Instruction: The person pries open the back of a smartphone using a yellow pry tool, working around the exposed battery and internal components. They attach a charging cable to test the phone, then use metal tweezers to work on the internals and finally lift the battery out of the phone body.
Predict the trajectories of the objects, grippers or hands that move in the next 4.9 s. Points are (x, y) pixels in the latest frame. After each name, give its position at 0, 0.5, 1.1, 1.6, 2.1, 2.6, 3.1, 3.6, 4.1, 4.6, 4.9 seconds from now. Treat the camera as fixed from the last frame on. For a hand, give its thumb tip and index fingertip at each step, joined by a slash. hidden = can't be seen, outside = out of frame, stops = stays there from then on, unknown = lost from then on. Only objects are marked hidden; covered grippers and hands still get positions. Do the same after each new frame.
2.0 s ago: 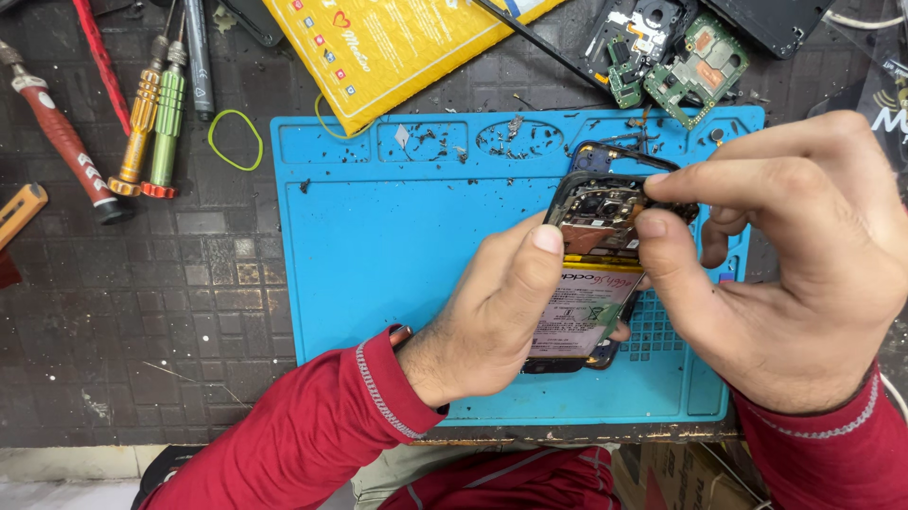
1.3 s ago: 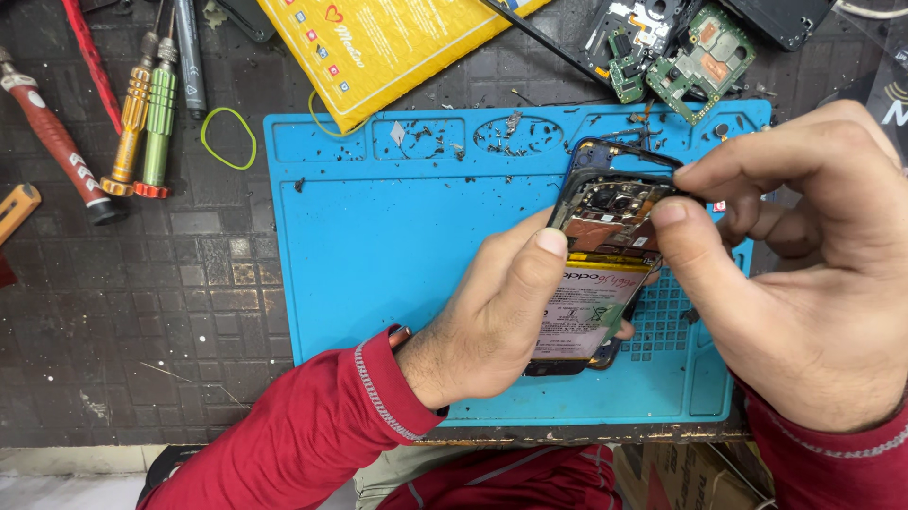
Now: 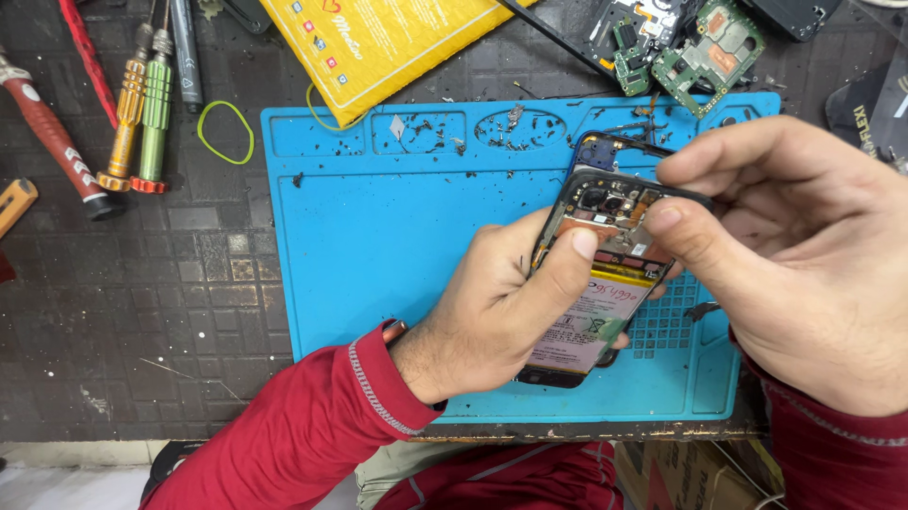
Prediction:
opened smartphone with exposed battery: (603, 278) (606, 285) (584, 259) (589, 260) (538, 203) (660, 128) (665, 104) (461, 185) (414, 151) (418, 146) (427, 154)
blue phone back cover: (613, 153) (613, 153) (613, 153) (613, 153) (613, 153) (613, 153) (613, 153) (613, 153) (602, 237) (609, 233) (630, 208)
left hand: (586, 241)/(630, 247) (598, 249)/(636, 251) (546, 203)/(624, 206) (562, 215)/(622, 226) (449, 164)/(581, 103) (467, 205)/(515, 57) (497, 248)/(507, 50) (451, 171)/(509, 59) (368, 124)/(445, 39) (383, 115)/(464, 15) (407, 123)/(469, 33)
right hand: (661, 208)/(673, 161) (661, 197)/(655, 185) (661, 229)/(636, 142) (649, 233)/(654, 149) (531, 313)/(592, 194) (681, 238)/(742, 142) (696, 230)/(759, 121) (573, 318)/(574, 238) (617, 158)/(592, 116) (634, 124)/(618, 107) (723, 96)/(694, 80)

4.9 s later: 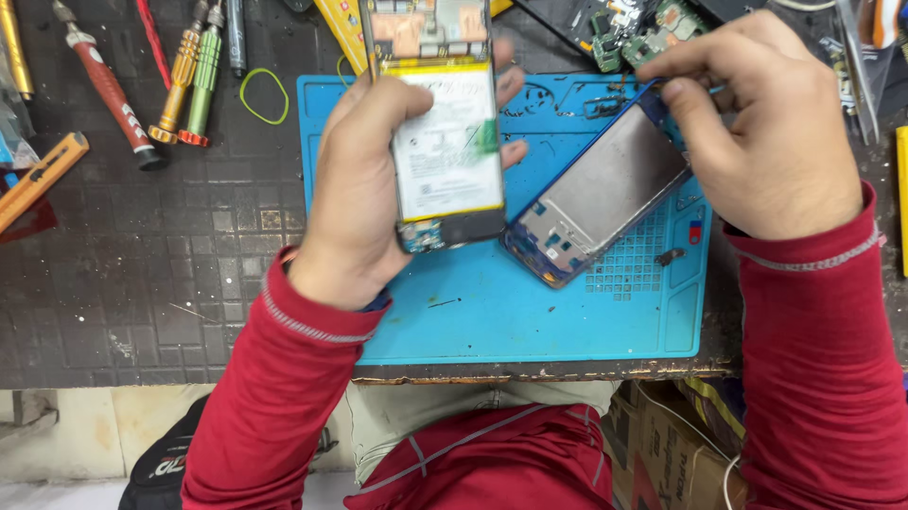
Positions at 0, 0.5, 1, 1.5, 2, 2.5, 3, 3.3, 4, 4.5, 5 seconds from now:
opened smartphone with exposed battery: (440, 111) (428, 199) (488, 251) (502, 267) stops
blue phone back cover: (607, 184) (665, 160) (696, 160) (607, 174) (608, 177) (606, 171) (596, 184) (590, 178) (583, 203) (566, 230) (590, 182)
left hand: (419, 94)/(471, 23) (415, 193)/(428, 157) (489, 241)/(494, 200) (507, 261)/(512, 225) (500, 260)/(493, 215) (484, 173)/(518, 125) (493, 171)/(531, 138) (492, 198)/(529, 138) (507, 230)/(538, 207) (510, 237)/(540, 217) (476, 200)/(517, 142)
right hand: (681, 86)/(657, 72) (795, 99)/(785, 84) (854, 97)/(832, 84) (737, 111)/(718, 88) (740, 119)/(719, 93) (732, 115)/(720, 91) (604, 182)/(603, 131) (531, 211)/(497, 155) (518, 203)/(504, 178) (520, 219)/(518, 178) (690, 192)/(715, 175)

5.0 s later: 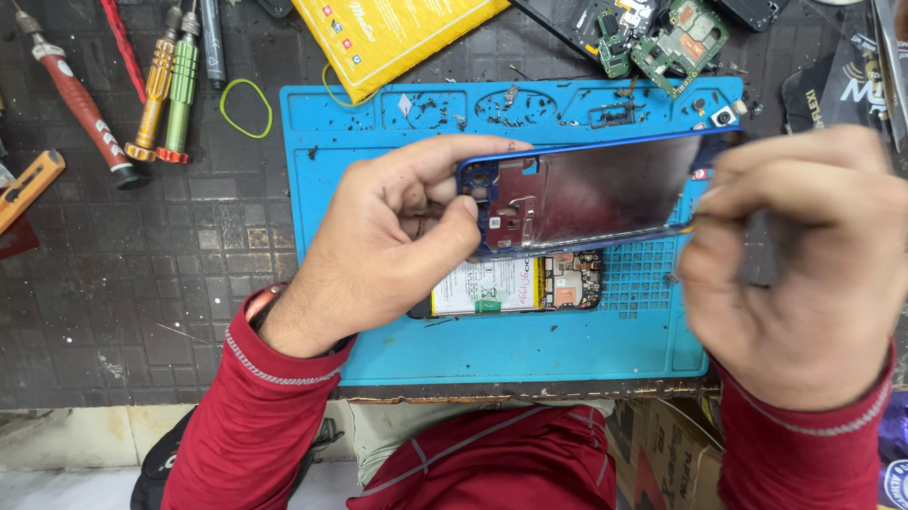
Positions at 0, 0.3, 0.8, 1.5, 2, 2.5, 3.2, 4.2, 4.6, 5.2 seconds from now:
opened smartphone with exposed battery: (505, 282) (505, 282) (505, 282) (505, 282) (505, 282) (505, 282) (505, 282) (506, 275) (501, 293) (530, 311)
blue phone back cover: (596, 194) (609, 193) (591, 174) (599, 180) (597, 179) (600, 174) (603, 165) (535, 94) (515, 82) (527, 85)
left hand: (475, 211)/(518, 149) (465, 210)/(512, 156) (464, 189)/(498, 131) (470, 202)/(510, 140) (474, 211)/(515, 145) (472, 209)/(508, 140) (467, 182)/(505, 110) (398, 135)/(403, 80) (379, 122)/(384, 70) (393, 127)/(401, 64)
right hand: (703, 205)/(731, 190) (741, 227)/(761, 224) (624, 269)/(638, 246) (580, 249)/(585, 236) (563, 249)/(566, 232) (567, 249)/(568, 236) (577, 246)/(598, 225) (519, 305)/(528, 226) (522, 331)/(494, 306) (571, 327)/(513, 329)

